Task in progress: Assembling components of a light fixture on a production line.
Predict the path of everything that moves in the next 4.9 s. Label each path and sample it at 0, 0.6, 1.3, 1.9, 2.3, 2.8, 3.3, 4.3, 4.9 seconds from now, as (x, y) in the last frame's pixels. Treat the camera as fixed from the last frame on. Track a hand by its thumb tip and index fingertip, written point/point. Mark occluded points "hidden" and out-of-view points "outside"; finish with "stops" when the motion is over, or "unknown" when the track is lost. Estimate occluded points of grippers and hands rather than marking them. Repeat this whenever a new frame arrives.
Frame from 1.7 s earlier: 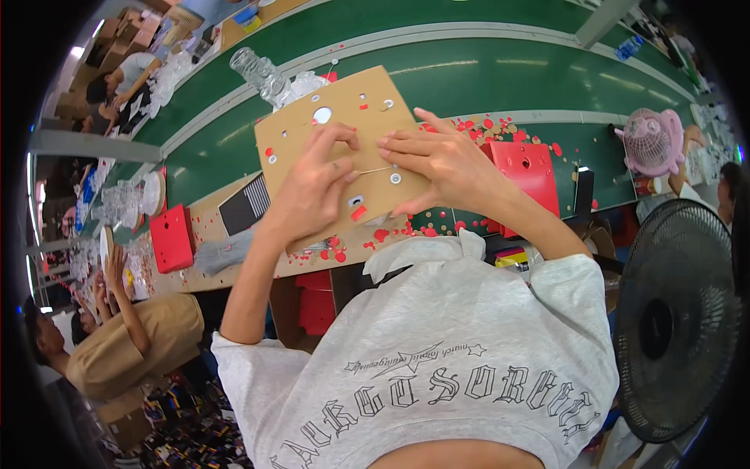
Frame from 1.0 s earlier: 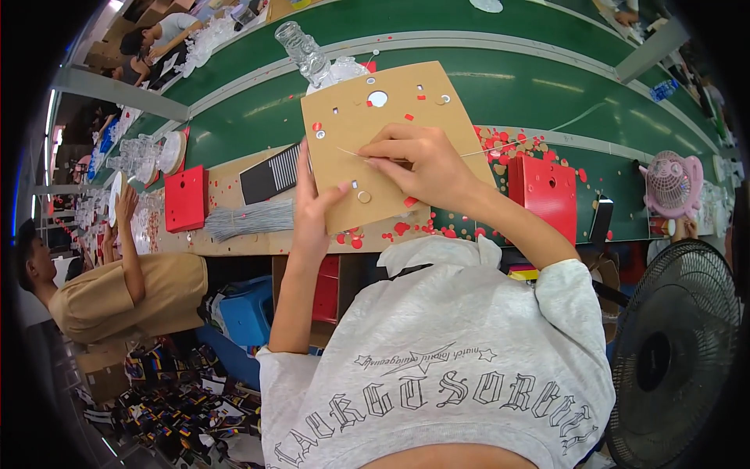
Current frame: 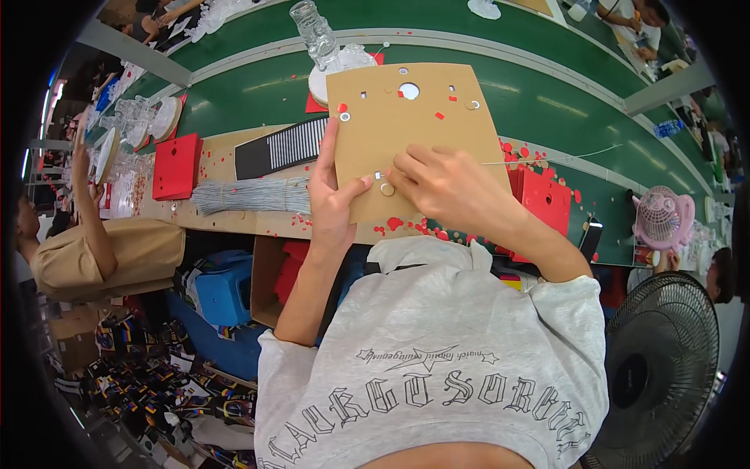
brown cardboard panel with holes: (412, 143) (415, 140) (414, 139) (414, 136) (408, 138) (413, 142) (426, 149) (424, 167) (428, 170)
thin silver wire tie: (502, 163) (502, 163) (498, 158) (490, 160) (484, 162) (486, 170) (507, 181) (525, 205) (530, 207)
left hand: (370, 180)/(337, 118) (374, 181)/(341, 117) (371, 185)/(337, 119) (354, 173)/(355, 159) (345, 169)/(345, 174) (350, 156)/(346, 142) (409, 204)/(432, 157) (433, 192)/(450, 134) (437, 195)/(460, 141)
right hand: (415, 191)/(394, 171) (413, 191)/(398, 175) (410, 187)/(399, 173) (404, 210)/(401, 168) (401, 214)/(395, 172) (408, 229)/(382, 190) (568, 147)/(554, 125) (491, 154)/(470, 135) (501, 152)/(476, 137)

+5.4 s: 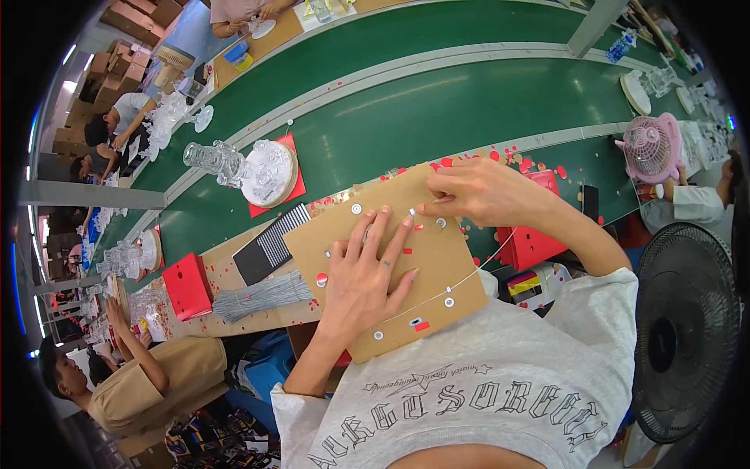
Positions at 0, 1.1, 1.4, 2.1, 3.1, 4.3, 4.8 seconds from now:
brown cardboard panel with holes: (387, 260) (397, 259) (401, 256) (404, 253) (417, 250) (427, 245) (431, 245)
thin silver wire tie: (500, 247) (503, 246) (503, 236) (489, 194) (491, 198) (495, 194) (500, 196)
left hand: (409, 271)/(406, 219) (420, 269)/(406, 209) (422, 266)/(393, 196) (387, 220)/(377, 218) (351, 236)/(320, 199) (371, 236)/(334, 195) (375, 232)/(336, 191)
right hand: (448, 211)/(426, 205) (463, 203)/(452, 198) (451, 208)/(440, 199) (449, 240)/(434, 226) (399, 220)/(392, 214) (417, 228)/(388, 218) (420, 228)/(392, 218)

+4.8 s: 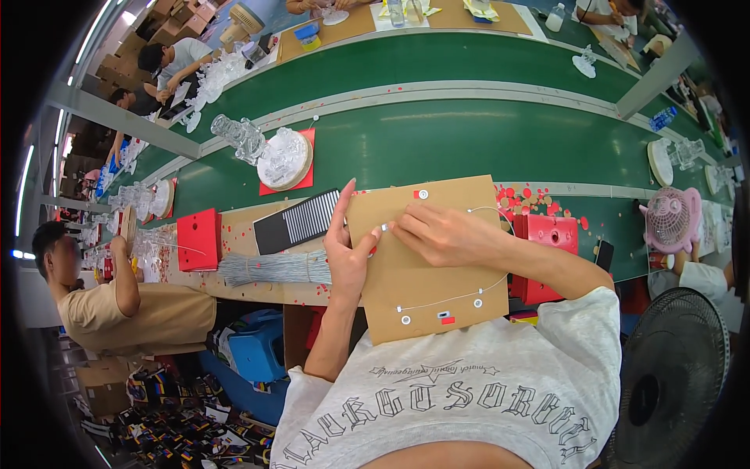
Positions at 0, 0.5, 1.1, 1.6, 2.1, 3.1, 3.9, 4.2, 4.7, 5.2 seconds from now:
brown cardboard panel with holes: (430, 258) (434, 257) (438, 256) (441, 257) (439, 255) (449, 256) (451, 245) (452, 235) (442, 226) (437, 210)
thin silver wire tie: (511, 225) (513, 227) (515, 227) (517, 229) (516, 230) (519, 232) (508, 241) (514, 239) (488, 223) (482, 206)
left hand: (377, 230)/(350, 181) (381, 234)/(356, 183) (384, 233)/(358, 182) (387, 232)/(363, 181) (386, 232)/(365, 181) (399, 227)/(377, 178) (384, 212)/(388, 201) (391, 202)/(393, 204) (375, 192)/(379, 194) (374, 181)/(380, 183)
right hand: (423, 239)/(397, 220) (424, 238)/(400, 222) (430, 232)/(416, 218) (440, 233)/(417, 219) (434, 236)/(424, 222) (441, 236)/(429, 221) (485, 226)/(491, 203) (498, 259)/(513, 240) (482, 261)/(494, 231) (483, 255)/(491, 229)

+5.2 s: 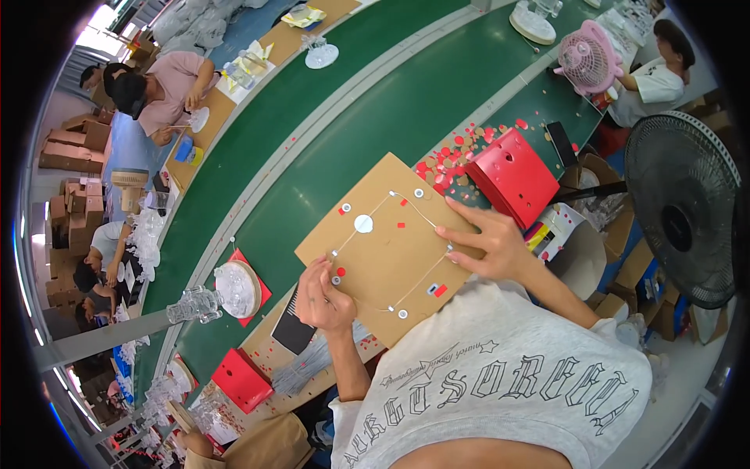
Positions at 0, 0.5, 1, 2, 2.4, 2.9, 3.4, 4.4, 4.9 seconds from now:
brown cardboard panel with holes: (388, 250) (385, 257) (409, 289) (399, 288) (401, 285) (408, 282) (407, 278) stops
thin silver wire tie: (422, 215) (411, 255) (424, 281) (417, 265) (421, 263) (428, 263) (423, 259) (434, 255) (437, 262)
left hand: (319, 269)/(326, 266) (336, 287)/(307, 275) (359, 281)/(352, 274) (362, 271)/(359, 267) (361, 271)/(360, 271) (360, 268)/(360, 269) (357, 274)/(355, 267) (370, 273)/(365, 260) (362, 278)/(367, 253)
right hand: (455, 252)/(445, 227) (349, 265)/(320, 232) (389, 249)/(379, 219) (382, 248)/(370, 253) (378, 259)/(373, 257) (374, 257)/(373, 254) (375, 255)/(373, 252) (374, 254)/(374, 249) (378, 263)/(376, 256)

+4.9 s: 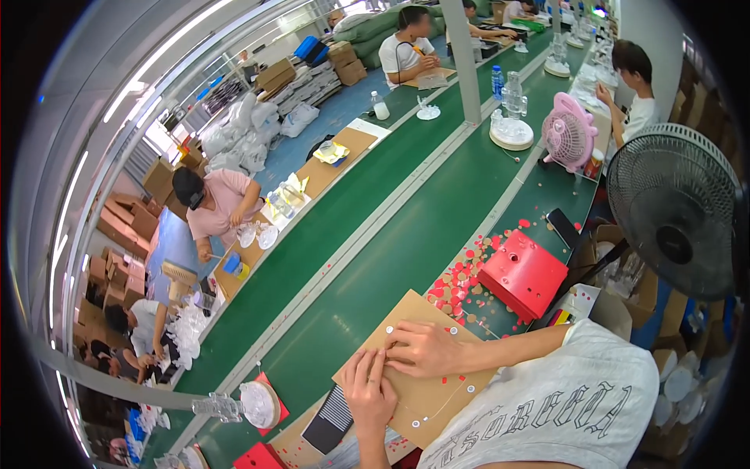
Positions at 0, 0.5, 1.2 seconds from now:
right hand: (391, 361)/(389, 354) (385, 354)/(388, 347) (391, 353)/(376, 328)

